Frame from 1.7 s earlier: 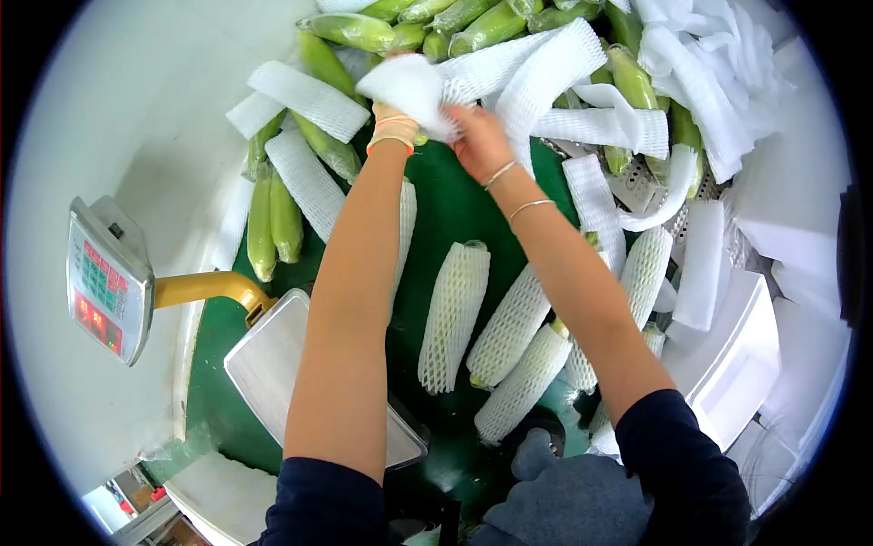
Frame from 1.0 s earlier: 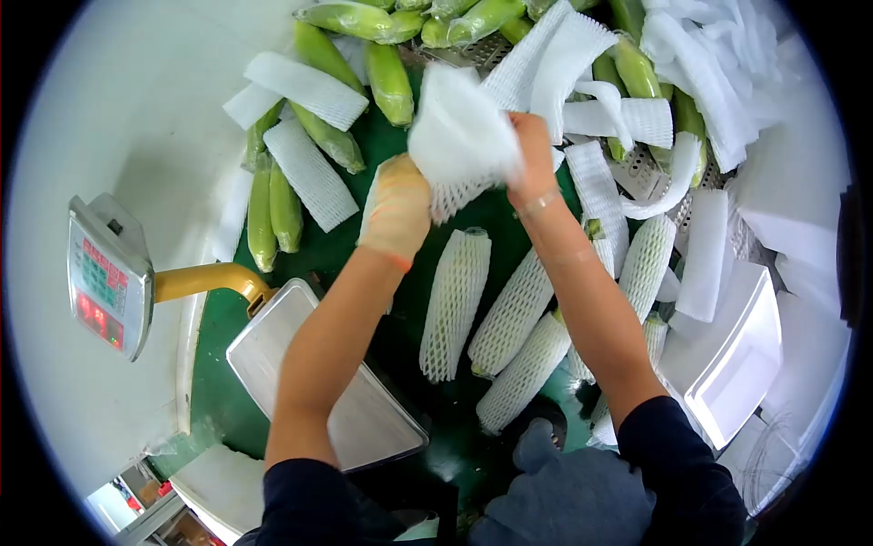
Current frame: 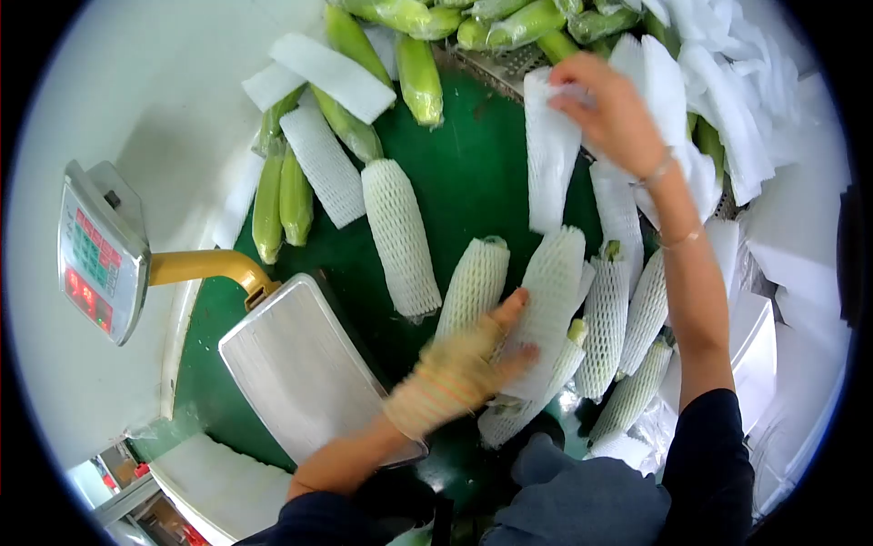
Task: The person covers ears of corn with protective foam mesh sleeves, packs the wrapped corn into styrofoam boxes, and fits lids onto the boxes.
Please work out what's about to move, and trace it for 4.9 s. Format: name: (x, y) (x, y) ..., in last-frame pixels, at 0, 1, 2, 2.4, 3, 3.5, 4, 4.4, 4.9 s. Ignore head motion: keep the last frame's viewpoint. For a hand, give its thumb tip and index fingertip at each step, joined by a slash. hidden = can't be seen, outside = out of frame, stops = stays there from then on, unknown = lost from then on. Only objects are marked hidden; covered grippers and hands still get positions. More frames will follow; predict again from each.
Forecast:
ear of corn: (543, 317) (507, 312) stops
white foam mesh sleeve: (544, 311) (509, 307) stops
ear of corn: (420, 79) (405, 85) (414, 139) (455, 146) (486, 248) (486, 248) (486, 248) (492, 234) (556, 427)
white foam mesh sleeve: (551, 147) (458, 111) (430, 135) (449, 135) (489, 247) (489, 247) (489, 247) (493, 231) (556, 428)
corn in mesh sleeve: (400, 239) (400, 239) (400, 239) (400, 239) (400, 239) (400, 239) (400, 239) (386, 263) (519, 438)
white styrofoam box: (737, 362) (737, 362) (737, 362) (737, 362) (731, 484) (270, 467) (279, 472) stops
left hand: (519, 359)/(515, 299) (415, 116)/(403, 116) (437, 163)/(433, 145) (434, 119)/(484, 132) (284, 482)/(274, 434) outside (367, 221)/(329, 211) (412, 237)/(391, 230) (536, 436)/(531, 411)
right hand: (558, 101)/(557, 77) (453, 113)/(456, 101) (484, 124)/(485, 133) (480, 207)/(489, 209) (670, 534)/(699, 531) outside/(372, 545) (428, 446)/(441, 418) (479, 224)/(490, 220) (558, 442)/(552, 417)

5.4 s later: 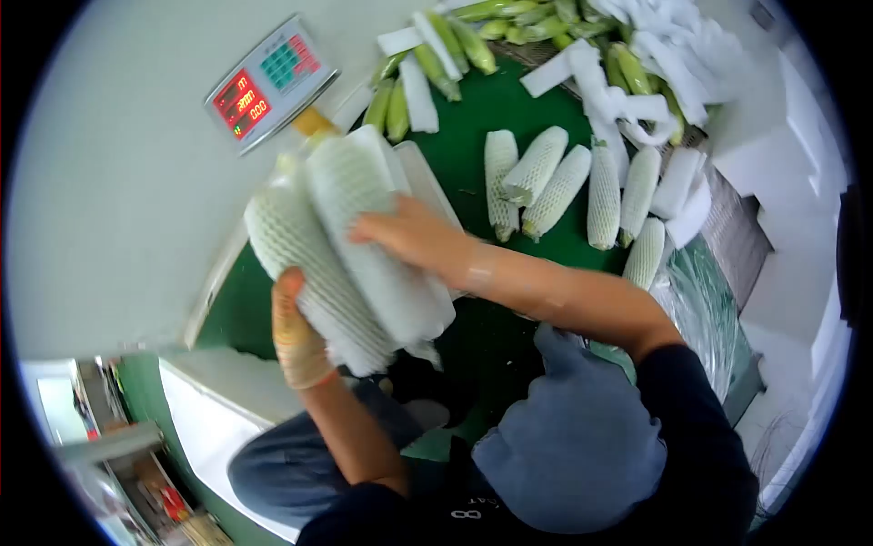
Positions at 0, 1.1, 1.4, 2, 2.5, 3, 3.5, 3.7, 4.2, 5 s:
ear of corn: (375, 239) (375, 218) (375, 213) hidden hidden hidden hidden hidden hidden hidden
white foam mesh sleeve: (375, 239) (375, 218) (375, 213) hidden hidden hidden hidden hidden hidden hidden
corn in mesh sleeve: (501, 184) (498, 155) (534, 170) (310, 233) (299, 251) (321, 242) (336, 235) (335, 238) (336, 215) (317, 250)
corn in mesh sleeve: (558, 191) (580, 187) (578, 174) (318, 219) (355, 226) stops
left hand: (285, 276)/(309, 248) (518, 145)/(500, 146) (552, 154)/(531, 157) (305, 197)/(277, 196) (253, 241)/(259, 232) (292, 257)/(310, 218) (249, 301)/(244, 290) (272, 315)/(256, 293) (308, 232)/(293, 263) (241, 230)/(240, 222)
right hand: (353, 230)/(374, 242) (573, 184)/(575, 184) (576, 185)/(568, 167) (324, 196)/(310, 155) (280, 222)/(290, 163) (298, 207)/(307, 164) (303, 209)/(327, 162) (303, 211)/(328, 162) (323, 165)/(326, 139) (293, 222)/(280, 199)

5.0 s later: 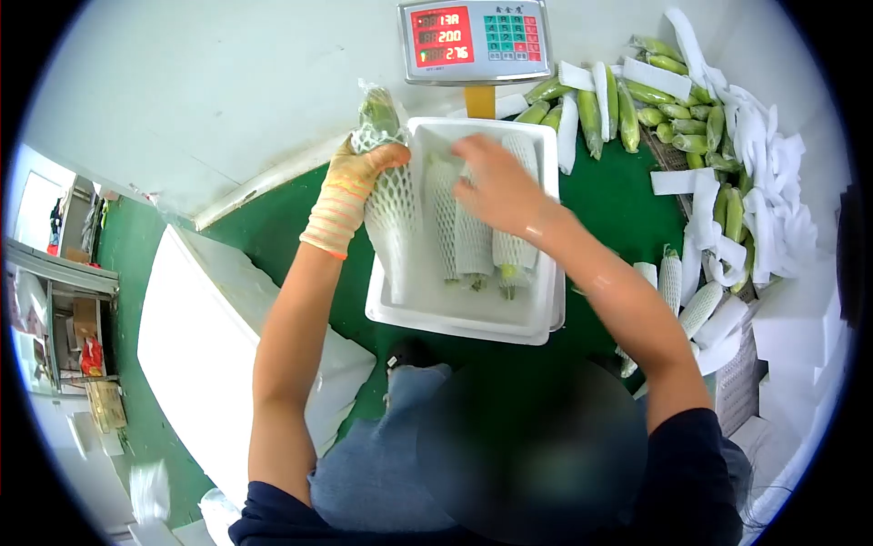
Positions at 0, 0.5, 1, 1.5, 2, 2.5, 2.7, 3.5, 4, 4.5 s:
ear of corn: (644, 284) (644, 284) (644, 284) (644, 284) hidden hidden hidden (642, 301) (465, 189) hidden
white foam mesh sleeve: (644, 284) (644, 284) (644, 284) (644, 284) hidden hidden hidden (642, 301) (464, 181) hidden
corn in mesh sleeve: (475, 225) (489, 236) (485, 236) (487, 234) (486, 234) (491, 232) (491, 226) (491, 194) (503, 167) hidden
corn in mesh sleeve: (516, 218) (516, 218) (516, 218) (516, 218) (528, 231) (548, 236) (533, 226) (537, 217) stops
left hand: (403, 154)/(396, 145) (454, 154)/(439, 109) (469, 150)/(471, 138) (468, 235)/(427, 193) (473, 195)/(447, 201) (475, 203)/(446, 187) (465, 185)/(464, 144) (497, 226)/(468, 178) (495, 293)/(487, 241) (240, 379)/(232, 360)
right hand: (461, 183)/(457, 152) (450, 188)/(448, 162) (470, 199)/(475, 169) (437, 149)/(463, 155) (480, 209)/(501, 156) (485, 212)/(483, 162) (493, 185)/(509, 151) (621, 336)/(659, 316) (451, 183)/(475, 188) (441, 208)/(453, 169)

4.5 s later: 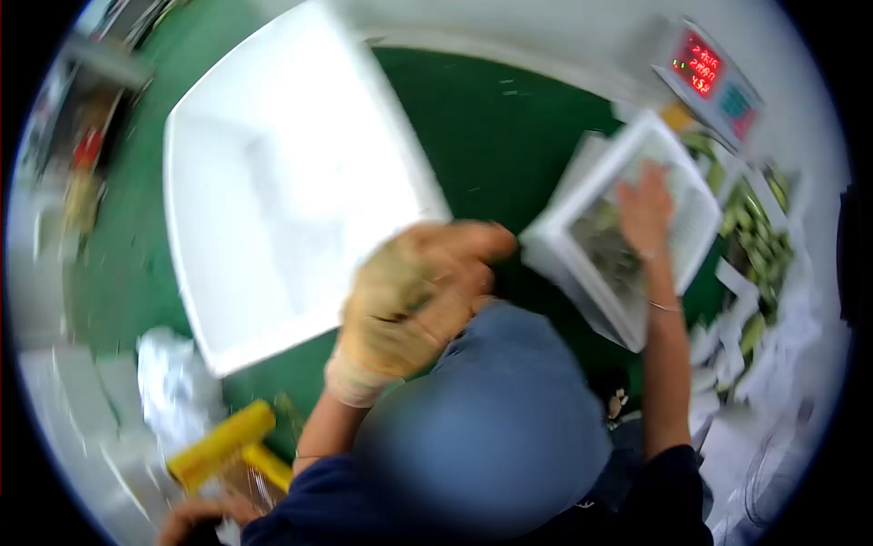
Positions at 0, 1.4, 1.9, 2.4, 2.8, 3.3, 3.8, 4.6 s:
ear of corn: hidden (678, 194) (651, 185) hidden outside hidden hidden hidden
white foam mesh sleeve: hidden (678, 194) (651, 185) hidden outside hidden hidden hidden
corn in mesh sleeve: hidden (686, 229) (666, 217) hidden outside hidden hidden hidden
corn in mesh sleeve: (687, 247) (687, 247) (665, 235) outside outside hidden hidden hidden
white styrofoam box: (628, 232) (628, 232) (635, 230) outside outside outside stops
plastic ice pack: hidden (627, 282) (593, 264) outside outside outside stops
white styrofoam box: hidden hidden hidden hidden outside outside (650, 538) (627, 535)
left hand: (473, 269)/(478, 236) (639, 260)/(645, 259) (594, 182)/(589, 182) unknown
right hand: (624, 186)/(649, 164) (663, 426)/(665, 416) (645, 291)/(638, 284) outside outside unknown

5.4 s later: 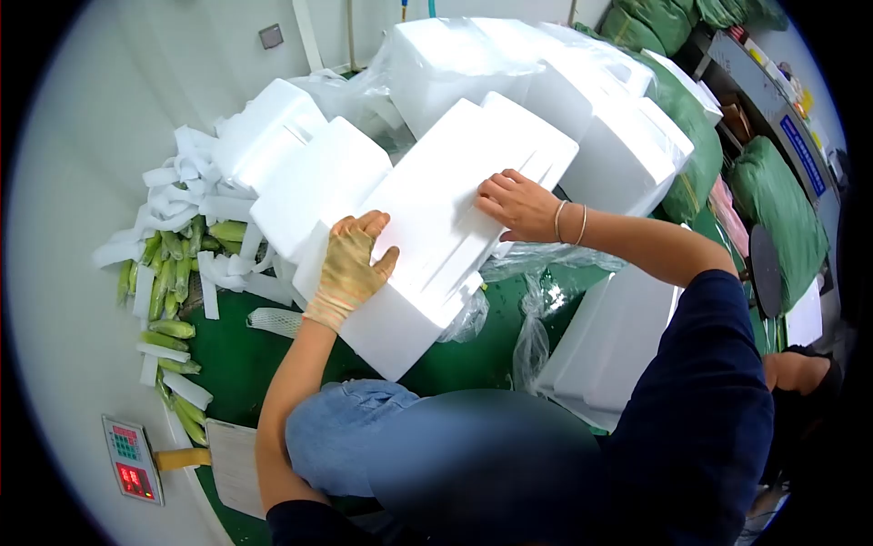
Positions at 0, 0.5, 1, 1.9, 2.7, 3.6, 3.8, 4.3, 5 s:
corn in mesh sleeve: (276, 322) (276, 322) (276, 322) (276, 322) (276, 322) (276, 322) (276, 322) (279, 319) (278, 304)
corn in mesh sleeve: (341, 307) (341, 307) (341, 307) (341, 307) (341, 307) (341, 307) (341, 307) (317, 304) (306, 277)
white styrofoam box: (457, 184) (447, 180) (427, 170) (511, 264) (528, 240) (233, 467) (242, 472) stops
white styrofoam box: (396, 300) (406, 300) (476, 295) (430, 276) stops
white styrofoam lid: (511, 184) (519, 207) (542, 190) (742, 272) hidden hidden hidden hidden hidden
left hand: (390, 251)/(384, 218) (362, 288)/(325, 261) (416, 315)/(404, 294) (341, 358)/(333, 347) (345, 381)/(338, 369) (230, 503)/(233, 500) (243, 493)/(245, 492) (289, 308)/(278, 328) (271, 302)/(278, 297)
right hand: (505, 238)/(479, 206) (544, 212)/(513, 179) (599, 165)/(570, 117) (763, 283)/(772, 290) (577, 237)/(594, 202) (284, 518)/(266, 506) (272, 384)/(262, 372) (325, 326)/(323, 293) (305, 276)/(301, 276)

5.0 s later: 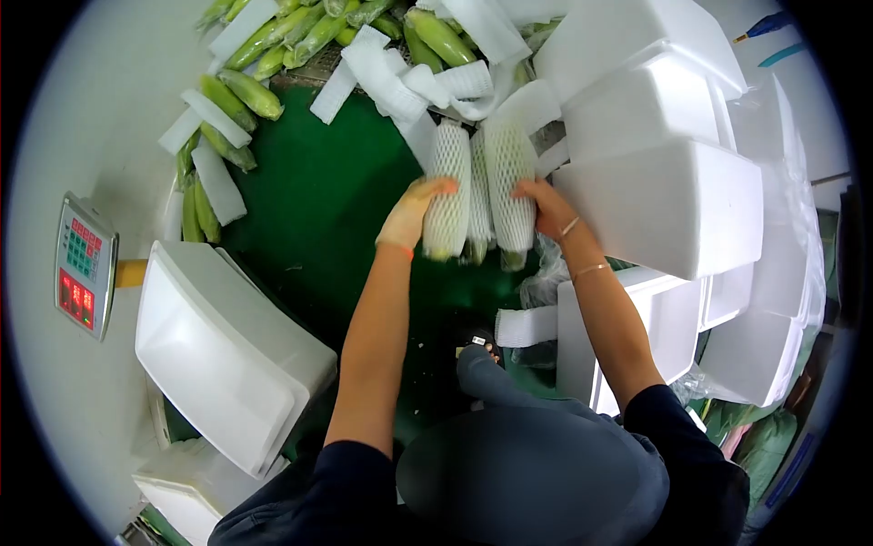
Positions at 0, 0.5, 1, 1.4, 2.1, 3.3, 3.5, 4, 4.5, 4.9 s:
corn in mesh sleeve: (446, 191) (357, 295) (194, 382) (195, 374) stops
corn in mesh sleeve: (477, 198) (398, 240) (252, 297) (165, 335) hidden hidden hidden hidden hidden hidden
corn in mesh sleeve: (510, 191) (464, 248) (190, 361) (197, 330) stops
ear of corn: hidden hidden (175, 217) (175, 217) (230, 202) (272, 168) (272, 168) (294, 184) (321, 208) (348, 198)
ear of corn: hidden hidden (201, 209) (201, 209) (246, 186) (274, 151) stops
white foam mesh sleeve: hidden (212, 185) (212, 185) (212, 185) (313, 192) (383, 226) (340, 227) (341, 231) (332, 211) (371, 214)
left hand: (449, 189)/(453, 181) (352, 350)/(339, 296) (181, 388)/(172, 378) (132, 301)/(110, 278) (236, 165)/(211, 200) (334, 195)/(332, 191) (303, 191)/(304, 188) (316, 191)/(330, 188) (327, 218)/(321, 216) (392, 218)/(354, 208)
right hand: (516, 195)/(502, 181) (470, 297)/(436, 245) (187, 375)/(172, 332) (226, 190)/(232, 173) (317, 194)/(319, 184) (342, 182)/(338, 186) (344, 157)/(342, 162) (320, 185)/(339, 184) (346, 192)/(357, 206) (352, 59)/(365, 33)

